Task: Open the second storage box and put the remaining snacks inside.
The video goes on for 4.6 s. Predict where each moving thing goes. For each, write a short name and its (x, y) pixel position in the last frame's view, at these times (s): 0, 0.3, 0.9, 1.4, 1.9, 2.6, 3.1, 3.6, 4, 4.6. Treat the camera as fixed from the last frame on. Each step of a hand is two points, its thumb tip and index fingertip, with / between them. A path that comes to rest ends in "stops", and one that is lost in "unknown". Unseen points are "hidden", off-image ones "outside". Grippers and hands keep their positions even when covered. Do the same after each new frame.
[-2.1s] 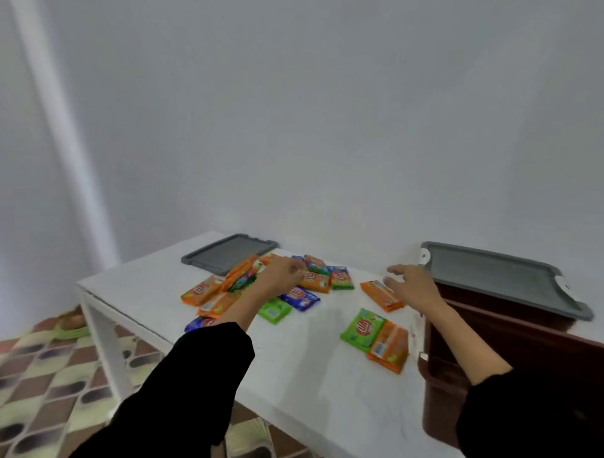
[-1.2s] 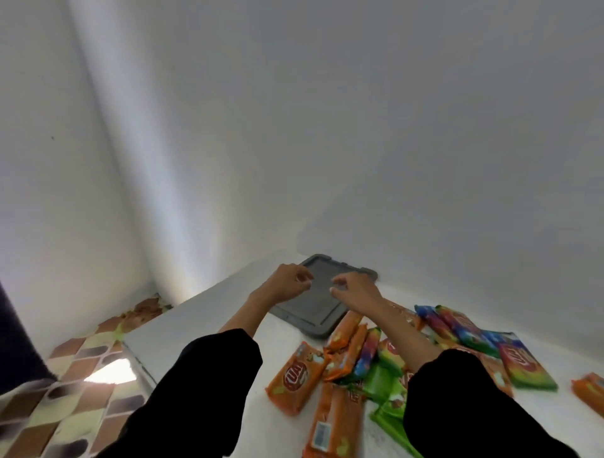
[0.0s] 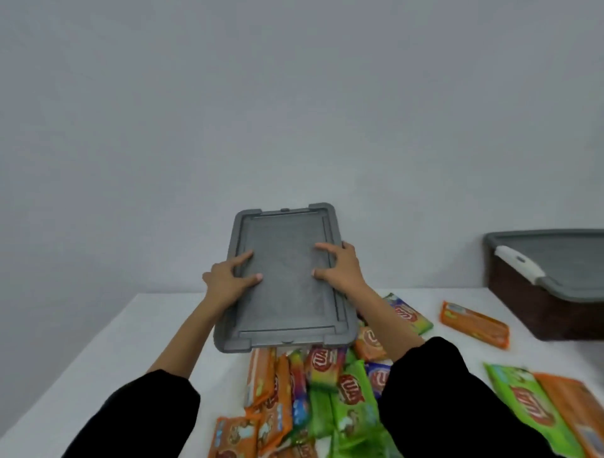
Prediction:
gray plastic lid: (285, 277) (392, 250) (446, 228) (438, 230) (437, 249) (443, 254) stops
orange snack packet: (234, 439) (234, 439) (234, 439) (234, 439) (234, 439) (234, 439) (234, 439) outside outside (556, 344)
green snack packet: (353, 401) (353, 401) (353, 401) (353, 401) (353, 401) (353, 401) (353, 401) (358, 393) (369, 411) outside
left hand: (262, 275)/(251, 250) (367, 266)/(354, 225) (411, 248)/(403, 213) (414, 261)/(398, 222) (413, 283)/(397, 234) (386, 294)/(370, 262) (288, 409)/(247, 395) outside outside outside/(560, 322)
right hand: (314, 272)/(316, 245) (424, 265)/(421, 225) (467, 251)/(472, 216) (459, 257)/(473, 219) (463, 271)/(469, 233) (450, 289)/(456, 253) (344, 387)/(344, 346) (368, 443)/(357, 385) (379, 454)/(364, 392) outside

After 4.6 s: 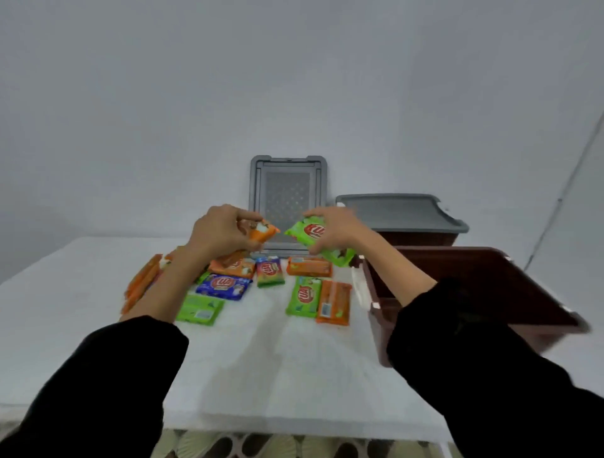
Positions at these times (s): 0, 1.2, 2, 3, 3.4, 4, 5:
orange snack packet: (259, 230) (420, 307) hidden (410, 311) stops
green snack packet: (319, 238) (445, 308) (464, 313) stops
blue snack packet: (136, 362) (136, 362) (136, 362) (173, 357) (203, 358) (276, 258) (417, 300)
green snack packet: (305, 296) (305, 296) (305, 296) (275, 312) (278, 305) (345, 232) (457, 301)
left hand: (265, 247)/(262, 218) (411, 320)/(423, 294) (247, 273)/(248, 269) (247, 345)/(223, 332) (198, 377)/(214, 335) (284, 276)/(277, 242) (412, 314)/(422, 285)
right hand: (307, 252)/(304, 213) (459, 312)/(429, 289) (304, 259)/(300, 246) (281, 335)/(268, 294) (276, 321)/(272, 296) (335, 241)/(324, 212) (471, 309)/(442, 283)

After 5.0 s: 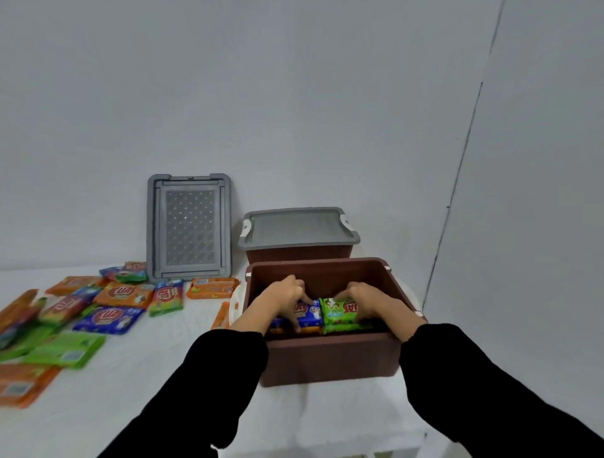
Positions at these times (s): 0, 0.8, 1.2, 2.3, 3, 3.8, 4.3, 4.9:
orange snack packet: (24, 383) (24, 383) (24, 383) (66, 393) (231, 275) (300, 311) stops
orange snack packet: (222, 316) (222, 316) (222, 316) (188, 347) (326, 257) (343, 306) stops
left hand: (299, 329)/(313, 298) (197, 274)/(203, 269) (76, 346)/(69, 332) (58, 414)/(59, 376) (225, 298)/(225, 253) (293, 318)/(313, 290) (268, 282)/(280, 272) (47, 372)/(76, 327)
right hand: (355, 318)/(333, 294) (241, 256)/(231, 246) (197, 327)/(219, 300) (183, 357)/(174, 323) (327, 275)/(297, 232) (342, 308)/(325, 292) (297, 284)/(283, 269) (199, 296)/(182, 280)

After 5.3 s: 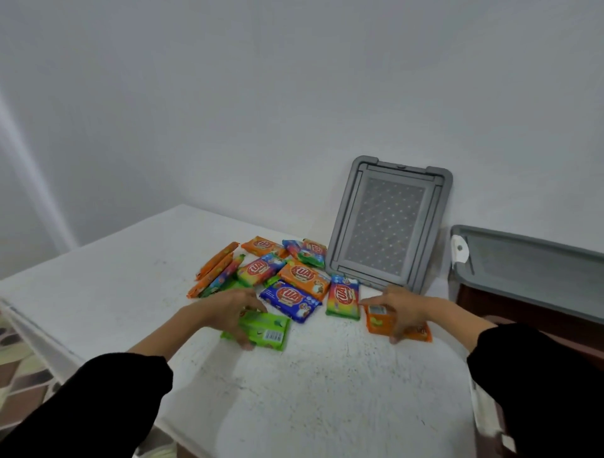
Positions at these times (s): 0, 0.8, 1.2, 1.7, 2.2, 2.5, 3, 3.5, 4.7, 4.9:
green snack packet: (258, 329) (376, 281) outside (592, 435) (579, 419) (575, 412) (569, 419) stops
orange snack packet: (397, 322) (489, 288) outside outside outside outside outside stops
rainbow snack packet: (343, 297) (343, 297) (343, 297) (343, 297) (343, 297) (343, 297) (343, 297) (343, 297) (354, 305) (359, 300)
left hand: (257, 343)/(271, 307) (376, 303)/(390, 255) outside (594, 439)/outside (557, 430)/(585, 385) (553, 427)/(580, 379) (575, 371)/(566, 346) (290, 253)/(292, 238) (221, 261)/(210, 262) (223, 255)/(211, 249)
right hand: (386, 338)/(358, 298) (474, 304)/(434, 244) outside outside outside outside outside/(602, 360) (367, 279)/(360, 254) (341, 310)/(335, 279) (345, 303)/(341, 273)

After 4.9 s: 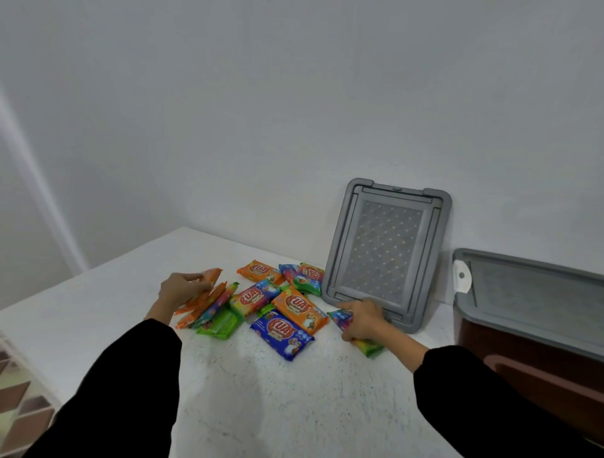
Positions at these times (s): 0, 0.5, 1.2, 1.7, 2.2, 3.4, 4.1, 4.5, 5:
orange snack packet: (200, 286) (324, 262) outside outside outside hidden hidden outside outside
rainbow snack packet: (355, 331) (447, 304) outside outside outside hidden hidden outside outside
orange snack packet: (202, 305) hidden hidden hidden hidden (211, 296) (293, 260) (522, 362) outside
orange snack packet: (300, 308) (300, 308) (300, 308) (300, 308) (300, 308) (292, 307) (377, 274) outside outside
left hand: (214, 284)/(203, 277) (333, 273)/(336, 239) outside outside outside (220, 297)/(208, 291) (308, 275)/(307, 235) (534, 400)/(552, 330) outside
right hand: (339, 335)/(337, 301) (431, 316)/(406, 267) outside outside outside (278, 314)/(285, 285) (358, 281)/(346, 234) outside/(570, 307) outside

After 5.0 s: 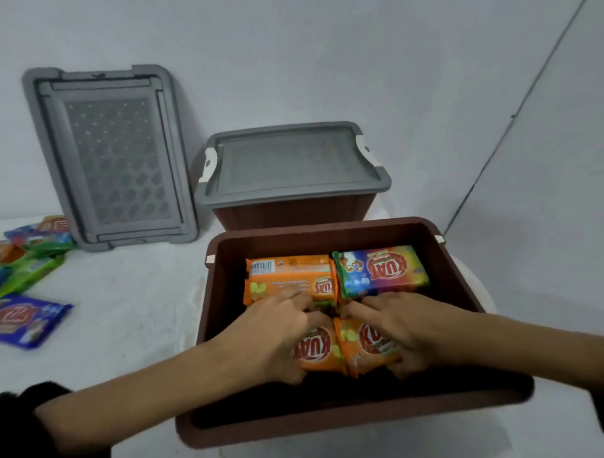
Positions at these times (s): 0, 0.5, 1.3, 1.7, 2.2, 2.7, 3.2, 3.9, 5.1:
orange snack packet: (314, 348) (319, 360) (273, 363) (273, 363) (273, 363) (273, 363) (273, 363) hidden hidden
orange snack packet: (371, 342) (371, 355) (349, 354) (349, 354) (349, 354) (349, 354) (349, 354) hidden hidden
rainbow snack packet: outside outside outside outside outside outside (142, 267) (323, 353) hidden
blue snack packet: (28, 320) (28, 320) (28, 320) (28, 320) (11, 325) (57, 272) (288, 264) (375, 342) hidden
left hand: (316, 362)/(342, 309) (311, 334)/(332, 319) (182, 276)/(192, 256) outside outside outside (186, 289)/(224, 236) (318, 346)/(345, 314) outside
right hand: (377, 370)/(328, 308) (369, 359)/(344, 320) (200, 287)/(171, 261) outside (2, 349)/outside (41, 298)/outside (298, 308)/(218, 246) (386, 352)/(334, 311) outside

